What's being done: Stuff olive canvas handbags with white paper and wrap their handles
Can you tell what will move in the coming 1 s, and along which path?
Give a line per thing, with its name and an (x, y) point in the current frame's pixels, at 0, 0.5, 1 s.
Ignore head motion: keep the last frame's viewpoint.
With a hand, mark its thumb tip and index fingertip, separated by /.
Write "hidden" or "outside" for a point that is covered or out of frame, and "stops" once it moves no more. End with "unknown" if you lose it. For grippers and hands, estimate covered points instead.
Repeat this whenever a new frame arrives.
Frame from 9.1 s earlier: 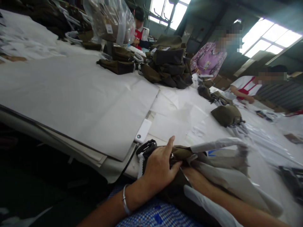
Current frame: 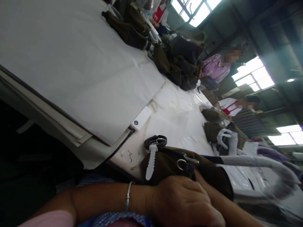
olive canvas handbag: (182, 172) (186, 175) (228, 208)

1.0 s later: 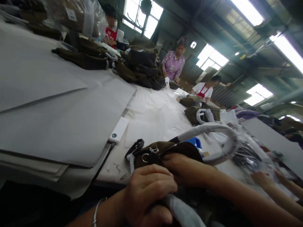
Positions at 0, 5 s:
left hand: (173, 220)/(180, 195) (94, 131)/(90, 127)

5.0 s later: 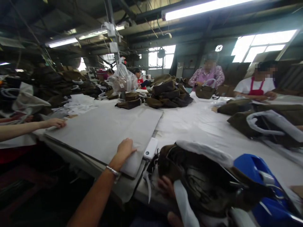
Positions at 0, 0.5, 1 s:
left hand: (135, 149)/(133, 146) (134, 144)/(131, 144) (128, 138)/(129, 139)

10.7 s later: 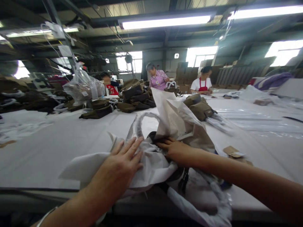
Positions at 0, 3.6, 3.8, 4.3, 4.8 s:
olive canvas handbag: (175, 170) (175, 169) (173, 168) (167, 169) (165, 168)
white paper sheet: (154, 148) (157, 161) (156, 167) (155, 175) (151, 175)
coiled black strap: hidden (155, 135) (153, 136) (148, 151) (149, 148)
left hand: (139, 160)/(143, 152) (161, 159)/(161, 168) (158, 162)/(164, 166) (136, 135)/(135, 143) unknown
right hand: (171, 161)/(166, 160) (171, 149)/(167, 150) (171, 148)/(158, 139) (167, 151)/(153, 146) (166, 150)/(152, 147)

